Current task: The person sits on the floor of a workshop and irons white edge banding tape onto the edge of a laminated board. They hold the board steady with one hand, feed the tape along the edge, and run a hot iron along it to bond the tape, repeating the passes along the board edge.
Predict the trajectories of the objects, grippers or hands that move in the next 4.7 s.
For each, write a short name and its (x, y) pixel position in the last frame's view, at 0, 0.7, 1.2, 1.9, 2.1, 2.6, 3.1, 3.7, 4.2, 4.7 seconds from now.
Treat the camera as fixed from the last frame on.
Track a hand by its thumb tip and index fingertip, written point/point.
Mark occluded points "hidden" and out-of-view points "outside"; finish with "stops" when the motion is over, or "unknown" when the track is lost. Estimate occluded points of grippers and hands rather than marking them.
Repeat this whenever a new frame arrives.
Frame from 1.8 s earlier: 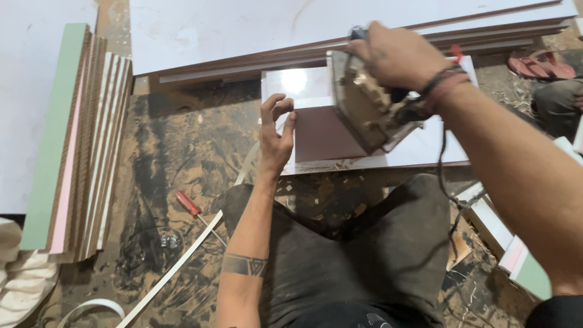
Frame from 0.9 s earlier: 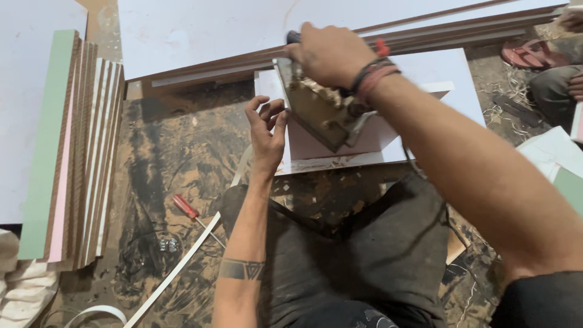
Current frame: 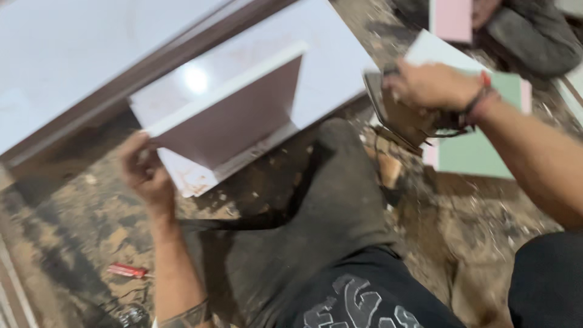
metal clothes iron with black handle: (405, 109) (373, 155) (368, 146) stops
pinkish laminated board: (235, 118) (233, 119) (240, 111) (243, 114) (247, 113) (209, 127) (203, 131) (253, 115) (233, 114) (262, 98)
long white edge banding tape: hidden (177, 287) (162, 188) (142, 317) stops
left hand: (155, 150)/(146, 138) (141, 153)/(132, 149) (151, 147)/(145, 145) (188, 79)/(170, 80) (205, 69)/(171, 57) (336, 63)/(318, 8) (326, 88)/(302, 27) (222, 127)/(189, 77) (179, 133)/(155, 107) (190, 136)/(180, 126)
right hand: (391, 86)/(395, 80) (363, 134)/(370, 135) (307, 69)/(308, 42) (279, 82)/(283, 60) (277, 82)/(284, 61) (285, 87)/(282, 71) (282, 94)/(281, 72) (286, 91)/(287, 74) (286, 25)/(276, 14) (128, 128)/(133, 103)

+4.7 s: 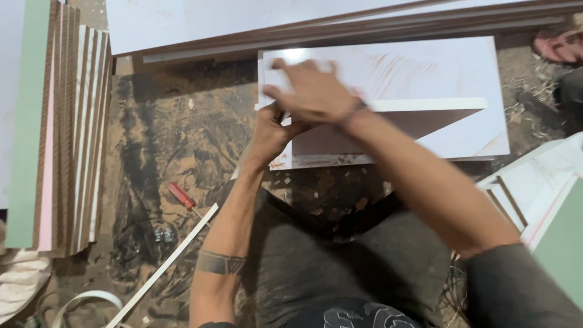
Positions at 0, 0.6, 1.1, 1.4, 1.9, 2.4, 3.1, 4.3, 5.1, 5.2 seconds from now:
pinkish laminated board: (401, 125) (361, 133) (365, 131) (366, 131) (367, 131) (364, 128) (351, 134) (352, 139) (368, 129) (371, 126)
long white edge banding tape: (173, 257) (173, 257) (173, 257) (173, 257) (173, 257) (173, 257) (173, 257) (173, 257) (182, 269) (184, 265)
left hand: (313, 123)/(308, 109) (308, 130)/(302, 120) (307, 125)/(300, 116) (307, 124)/(299, 116) (311, 125)/(302, 117) (313, 122)/(305, 115) (315, 129)/(308, 122) (314, 144)/(306, 136) (285, 127)/(284, 109) (285, 120)/(285, 100)
right hand: (270, 91)/(280, 67) (442, 71)/(434, 83) (482, 88)/(466, 102) (476, 101)/(478, 109) (473, 95)/(477, 99) (472, 97)/(469, 96) (394, 77)/(382, 75) (368, 114)/(369, 98) (445, 113)/(454, 94) (451, 111)/(462, 87)

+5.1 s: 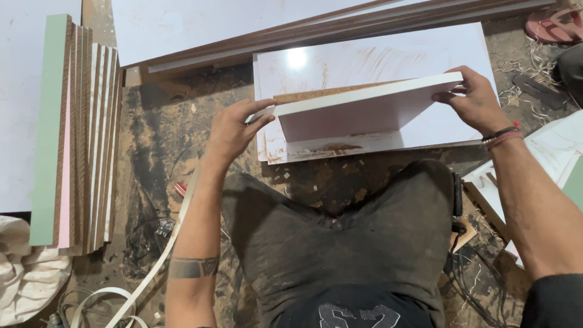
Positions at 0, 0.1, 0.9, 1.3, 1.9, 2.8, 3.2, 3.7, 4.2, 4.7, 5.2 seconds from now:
metal clothes iron with black handle: (457, 200) (457, 200) (457, 200) (457, 200) (457, 200) (470, 191) (515, 91) (446, 80) (369, 92) (382, 92) (456, 81)
pinkish laminated board: (355, 116) (357, 113) (351, 113) (352, 114) (380, 113) (386, 108) (387, 109) (380, 112) (327, 123) (326, 123) (347, 115)
long white edge banding tape: (173, 239) (173, 234) (151, 269) (150, 275) (214, 227) (215, 221) (213, 224) (204, 226) (165, 259) (164, 263) (169, 258)
left hand: (273, 117)/(272, 101) (273, 111)/(272, 93) (267, 107)/(266, 98) (267, 110)/(266, 102) (366, 100)/(367, 92) (367, 97)/(359, 88) (368, 98)/(361, 89) (368, 96)/(361, 88) (290, 112)/(286, 104) (284, 114)/(277, 106) (284, 110)/(280, 103)
right hand: (432, 96)/(438, 77) (437, 93)/(445, 69) (436, 87)/(438, 77) (435, 90)/(436, 80) (434, 89)/(432, 78) (478, 156)/(481, 159) (542, 34)/(533, 51) (441, 18)/(457, 30) (347, 31)/(367, 40) (367, 47)/(376, 38) (451, 18)/(473, 23)

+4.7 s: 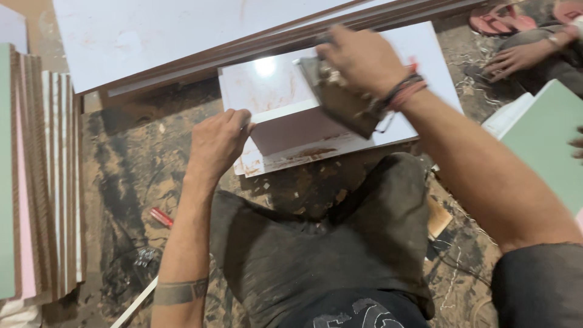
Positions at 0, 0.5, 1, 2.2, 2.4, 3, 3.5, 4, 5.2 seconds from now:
metal clothes iron with black handle: (344, 98) (411, 81) (275, 116) (388, 90) (378, 90) (269, 121) (268, 119) (270, 119) (470, 107)
pinkish laminated board: (296, 132) (315, 122) (320, 126) (313, 128) (308, 128) (321, 134) (329, 132) (328, 128) (319, 114)
long white edge banding tape: (141, 299) (147, 293) (131, 299) (123, 307) (127, 297) (128, 288) (139, 275) (144, 267) (176, 255)
left hand: (253, 127)/(245, 120) (252, 123)/(247, 116) (247, 126)/(240, 114) (248, 119)/(245, 107) (246, 129)/(243, 117) (241, 120)/(240, 118) (251, 120)/(252, 123) (251, 118)/(246, 115) (237, 128)/(235, 116)
right hand: (326, 55)/(333, 45) (400, 22)/(421, 25) (246, 67)/(268, 63) (379, 36)/(400, 33) (368, 36)/(388, 34) (248, 66)/(272, 60) (252, 64)/(276, 57) (250, 63)/(273, 55) (471, 65)/(478, 56)

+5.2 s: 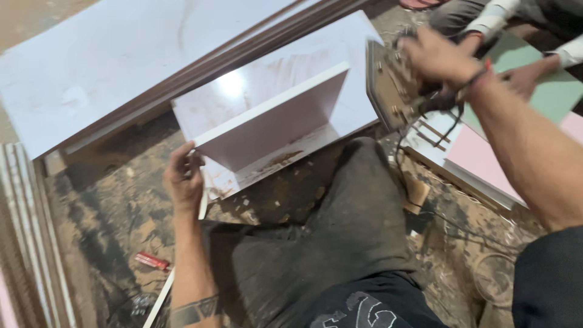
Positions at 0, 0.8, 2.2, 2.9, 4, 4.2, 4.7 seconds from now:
metal clothes iron with black handle: (403, 84) (405, 176) hidden (400, 168) stops
pinkish laminated board: (273, 123) (269, 131) (293, 117) (280, 128) (296, 122) (271, 136) (298, 119)
long white edge banding tape: (162, 296) (214, 206) (145, 302) stops
left hand: (197, 156)/(192, 145) (183, 155)/(176, 155) (215, 158)/(212, 150) (216, 105)/(203, 98) (211, 122)/(206, 112) (207, 119)/(202, 117) (189, 109)/(191, 96)
right hand: (396, 45)/(402, 35) (398, 164)/(404, 165) (200, 133)/(206, 122) (310, 34)/(316, 60) (209, 129)/(208, 114) (280, 111)/(268, 87) (229, 170)/(212, 130)

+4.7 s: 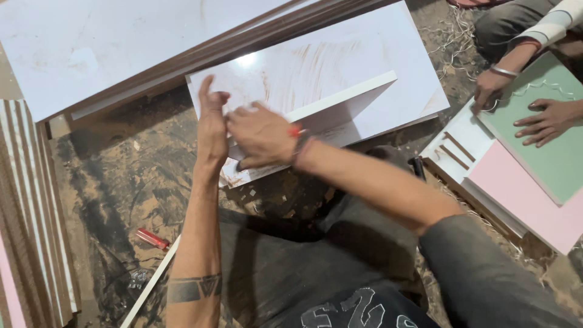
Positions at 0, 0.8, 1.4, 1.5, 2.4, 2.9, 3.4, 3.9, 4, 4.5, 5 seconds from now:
metal clothes iron with black handle: (418, 169) (418, 169) (418, 169) (418, 169) (418, 169) (423, 179) (468, 105) (400, 85) (379, 90) (291, 116) (418, 68)
pinkish laminated board: (323, 118) (284, 123) (290, 135) (290, 135) (324, 125) (326, 121) (325, 123) (320, 129) (318, 131) (265, 153) (290, 137)
long white edge banding tape: (157, 275) (115, 325) (110, 324) (111, 326) (170, 232) (174, 222) (168, 228) (157, 245) (156, 253) (120, 311) (121, 316)
left hand: (209, 94)/(210, 77) (213, 130)/(207, 118) (218, 156)/(209, 142) (216, 152)/(207, 142) (301, 113)/(300, 110) (305, 112)/(298, 107) (308, 112)/(301, 106) (308, 108)/(302, 103) (310, 108)/(303, 102) (229, 141)/(224, 139) (229, 137)/(223, 136)
right hand: (243, 163)/(230, 119) (319, 86)/(317, 62) (355, 88)/(358, 66) (355, 82)/(356, 65) (410, 77)/(422, 62) (408, 151)/(410, 158) (483, 51)/(482, 64) (388, 9)/(402, 14) (362, 14)/(381, 14) (257, 44)/(279, 32) outside

